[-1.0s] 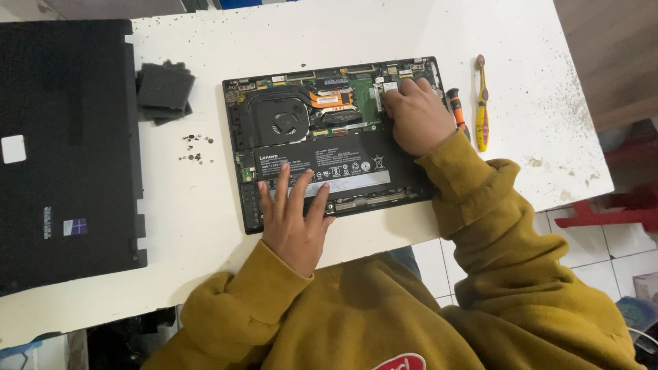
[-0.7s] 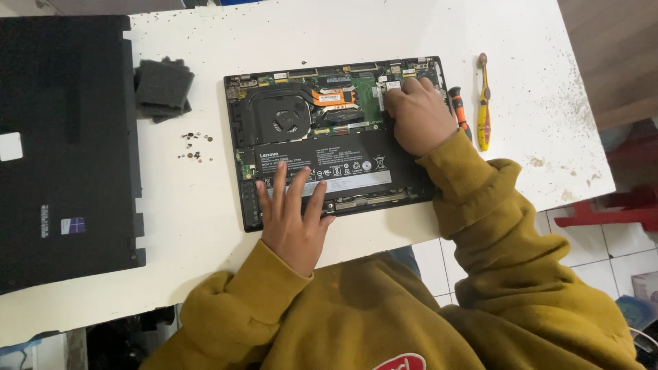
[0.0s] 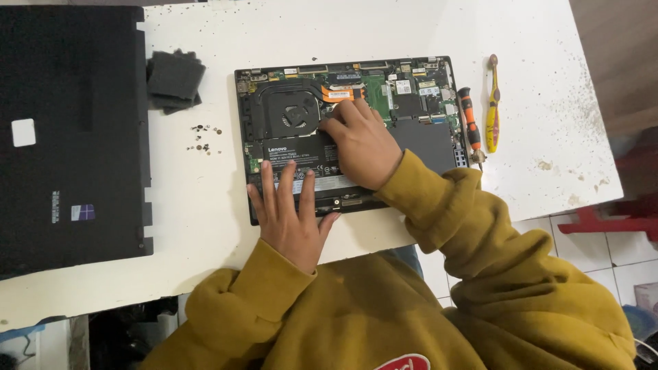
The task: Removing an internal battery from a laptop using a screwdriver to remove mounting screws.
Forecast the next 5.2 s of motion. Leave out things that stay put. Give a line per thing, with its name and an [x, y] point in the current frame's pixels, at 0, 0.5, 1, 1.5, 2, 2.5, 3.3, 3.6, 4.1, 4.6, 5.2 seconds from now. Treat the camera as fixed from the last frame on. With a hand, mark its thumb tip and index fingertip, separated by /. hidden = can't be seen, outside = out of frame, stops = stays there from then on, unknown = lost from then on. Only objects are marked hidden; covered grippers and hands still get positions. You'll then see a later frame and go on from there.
left hand: [336, 214]/[312, 173] [335, 215]/[310, 168] [336, 216]/[298, 164] [335, 215]/[294, 163] [336, 215]/[290, 164] [281, 210]/[261, 185] [266, 210]/[257, 184] [277, 186]/[245, 159] [268, 188]/[249, 159] [298, 207]/[283, 183] [298, 219]/[266, 191]
right hand: [339, 132]/[325, 128] [337, 127]/[328, 129] [314, 136]/[325, 128] [305, 136]/[324, 127] [308, 141]/[323, 128] [307, 144]/[321, 132] [307, 127]/[331, 129] [303, 131]/[324, 129] [303, 129]/[324, 128] [305, 133]/[324, 129] [302, 135]/[322, 130]

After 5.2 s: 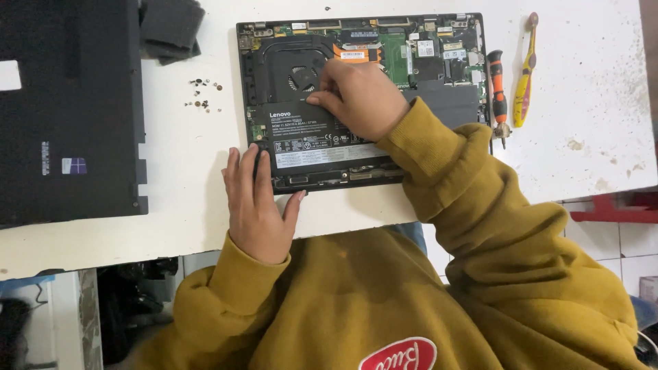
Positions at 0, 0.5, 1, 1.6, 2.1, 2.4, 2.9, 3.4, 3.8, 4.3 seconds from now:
left hand: [301, 188]/[267, 156] [301, 188]/[266, 157] [300, 188]/[266, 160] [300, 188]/[270, 162] [292, 189]/[267, 163] [294, 187]/[273, 165] [296, 186]/[275, 163] [292, 185]/[275, 162] [290, 184]/[275, 167] [268, 186]/[274, 171]
right hand: [309, 97]/[331, 92] [311, 95]/[332, 92] [315, 88]/[334, 87] [313, 94]/[332, 93] [311, 96]/[337, 95] [313, 104]/[313, 92] [311, 138]/[294, 114] [310, 141]/[293, 116] [303, 156]/[283, 140] [335, 131]/[319, 100]

